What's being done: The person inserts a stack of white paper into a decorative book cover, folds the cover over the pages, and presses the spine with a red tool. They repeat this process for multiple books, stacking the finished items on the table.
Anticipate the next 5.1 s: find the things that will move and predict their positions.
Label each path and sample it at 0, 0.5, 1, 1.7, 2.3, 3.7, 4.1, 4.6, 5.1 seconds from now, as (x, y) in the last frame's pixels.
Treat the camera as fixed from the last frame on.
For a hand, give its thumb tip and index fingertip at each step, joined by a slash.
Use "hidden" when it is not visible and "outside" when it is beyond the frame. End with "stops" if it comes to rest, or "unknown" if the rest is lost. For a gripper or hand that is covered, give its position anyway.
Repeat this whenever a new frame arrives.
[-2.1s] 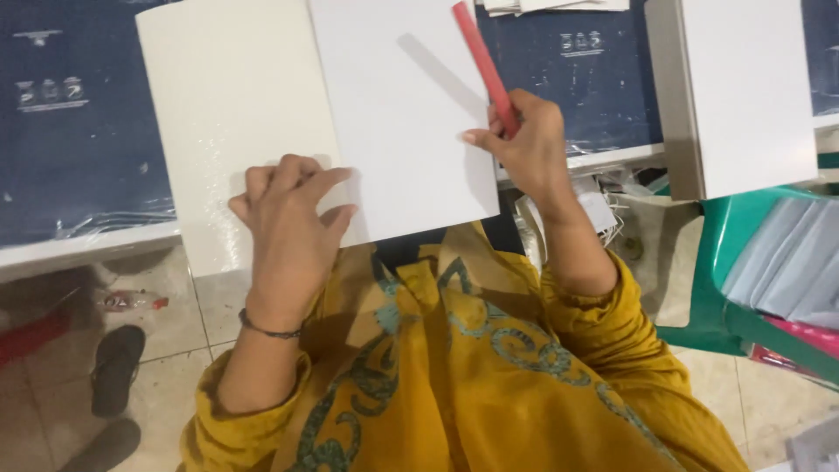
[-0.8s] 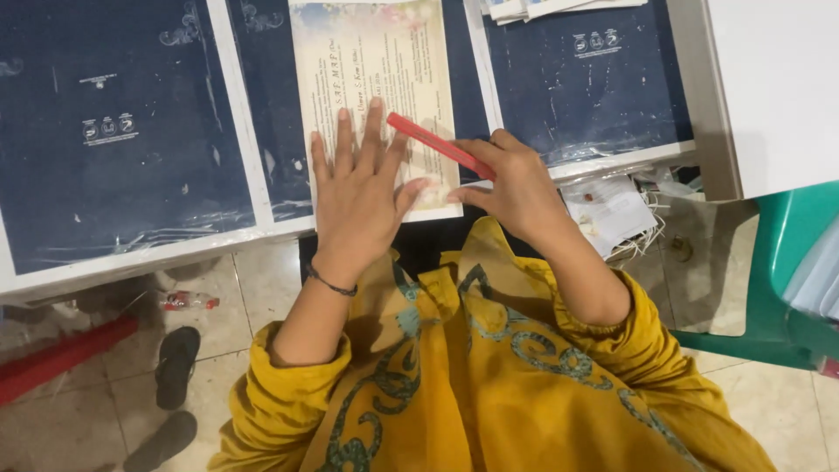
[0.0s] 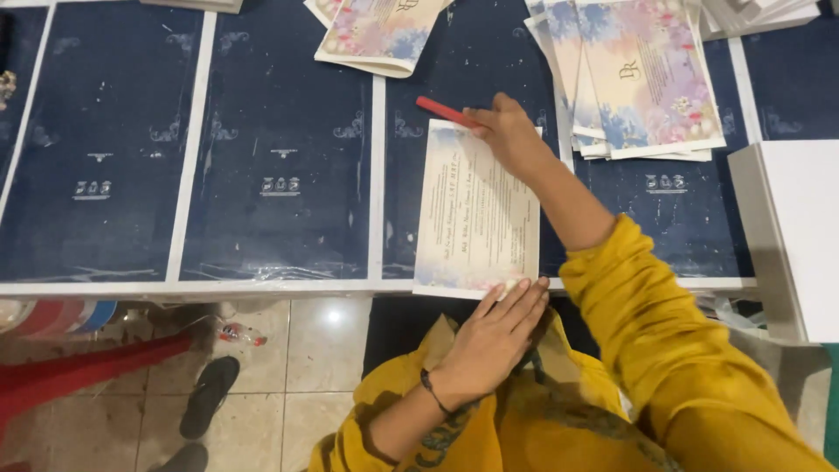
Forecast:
red stick tool: (459, 117) (525, 151) (682, 76) (566, 218) (573, 209) (536, 270) (555, 209) (615, 192) outside
floral book cover: (478, 210) (484, 213) (588, 126) (662, 128) stops
floral book cover: hidden outside outside outside outside (461, 259) (498, 241) (469, 225) (434, 230)
left hand: (528, 331)/(548, 296) (457, 301)/(447, 259) (464, 286)/(448, 242) (454, 65)/(425, 32) (405, 5)/(398, 8) (496, 310)/(489, 305) (454, 272)/(450, 266) (342, 246)/(329, 248) (300, 263)/(292, 241)
right hand: (477, 126)/(466, 106) (538, 147)/(568, 174) (637, 142)/(636, 124) (569, 236)/(586, 231) (580, 232)/(589, 218) (495, 302)/(500, 287) (543, 263)/(543, 248) (600, 237)/(614, 226) outside

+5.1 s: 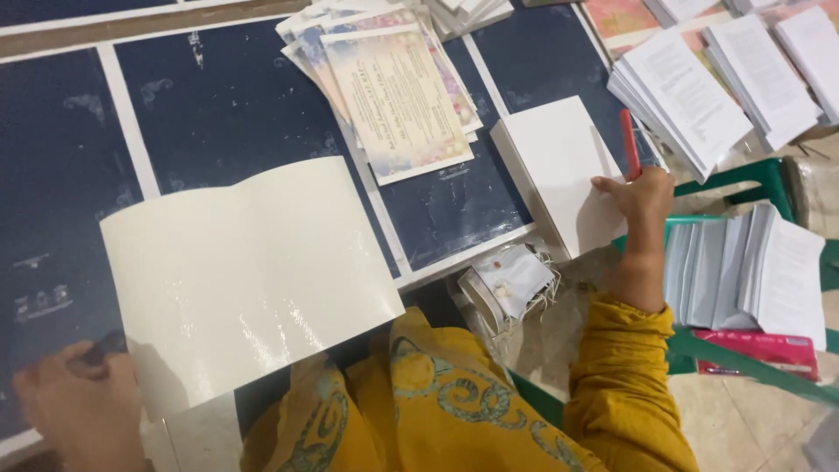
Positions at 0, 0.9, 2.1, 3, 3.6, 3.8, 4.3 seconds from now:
red stick tool: (631, 147) (437, 198) (379, 204) (341, 190) (339, 239) (355, 208) (216, 157)
floral book cover: (252, 278) (223, 275) (232, 268) (242, 236) (276, 228) (272, 231) (277, 238)
white paper insert: (570, 173) (348, 226) (315, 238) (306, 227) hidden hidden hidden
left hand: (111, 367)/(90, 347) (290, 318)/(277, 292) (273, 330)/(268, 303) (251, 286)/(246, 242) (330, 278)/(304, 235) (365, 320)/(344, 271) (365, 338)/(360, 288)
right hand: (593, 177)/(631, 186) (397, 232)/(398, 211) (373, 255)/(389, 242) (347, 229)/(353, 230) (356, 282)/(350, 242) (370, 233)/(368, 210) (240, 171)/(235, 166)

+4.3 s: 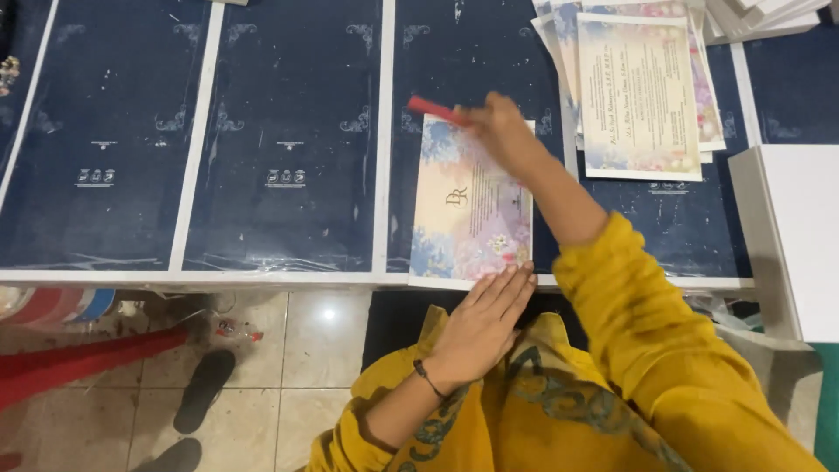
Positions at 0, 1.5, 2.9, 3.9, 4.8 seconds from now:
red stick tool: (448, 114) (593, 192) (575, 200) (567, 215) (639, 265)
floral book cover: (473, 203) (667, 105) stops
floral book cover: hidden hidden hidden (353, 50) (515, 212)
left hand: (515, 329)/(536, 279) (485, 220)/(454, 161) (538, 204)/(517, 139) (421, 89)/(382, 71) (474, 223)/(468, 197)
right hand: (462, 133)/(459, 127) (604, 225)/(607, 211) (588, 219)/(600, 194) (584, 227)/(599, 203) (568, 274)/(566, 267)

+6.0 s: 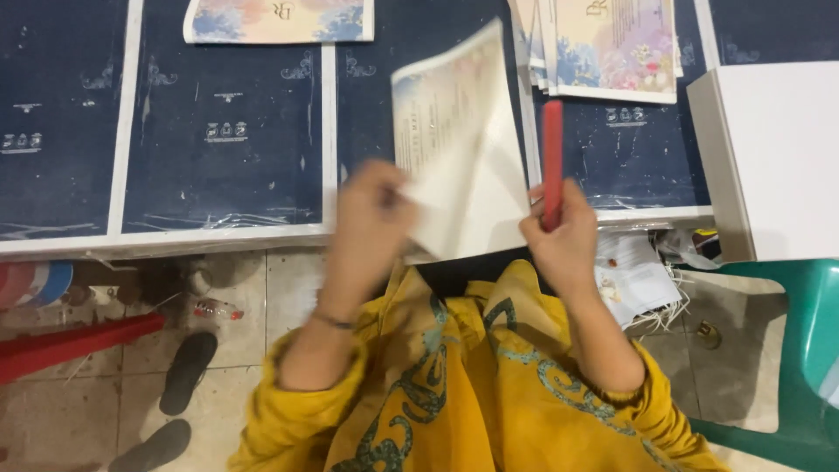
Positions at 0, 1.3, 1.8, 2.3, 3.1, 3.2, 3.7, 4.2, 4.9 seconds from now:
red stick tool: (552, 165) outside outside (780, 136) (559, 139) (554, 133) (519, 145) (488, 135) (506, 164)
floral book cover: (459, 151) (378, 170) (382, 168) (382, 163) (383, 167) (389, 167) (382, 171) (355, 155) (441, 153)
white paper insert: hidden (776, 163) (777, 160) (624, 155) (466, 158) (466, 159) (457, 166) (437, 157) hidden
left hand: (406, 202)/(405, 189) (280, 220)/(273, 215) (289, 217)/(285, 210) (405, 218)/(405, 196) (412, 227)/(403, 202) (408, 230)/(402, 200) (411, 252)/(420, 242) (367, 217)/(367, 185) (474, 259)/(480, 191)
right hand: (530, 225)/(530, 200) (814, 173)/outside (829, 173)/outside (676, 179)/(691, 179) (519, 180)/(529, 168) (518, 184)/(536, 169) (506, 194)/(523, 183) (492, 184)/(507, 177) (496, 201)/(502, 174)

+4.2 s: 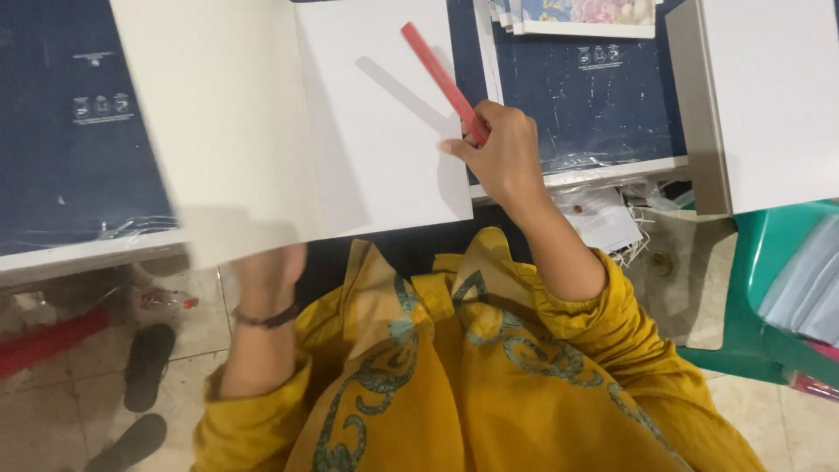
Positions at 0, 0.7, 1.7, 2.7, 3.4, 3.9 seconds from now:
red stick tool: (446, 84) (470, 120) (335, 155) (337, 165) (547, 39) (305, 219)
floral book cover: (282, 125) (391, 113) (393, 179) (391, 184) (248, 112) (361, 129)
left hand: (310, 202)/(303, 162) (441, 236)/(441, 158) (329, 242)/(350, 247) (325, 243)/(348, 259) (274, 242)/(268, 204) (425, 260)/(442, 229)
right hand: (454, 144)/(471, 135) (461, 167)/(466, 132) (344, 189)/(340, 132) (340, 194)/(341, 131) (540, 55)/(533, 50) (332, 181)/(326, 201)

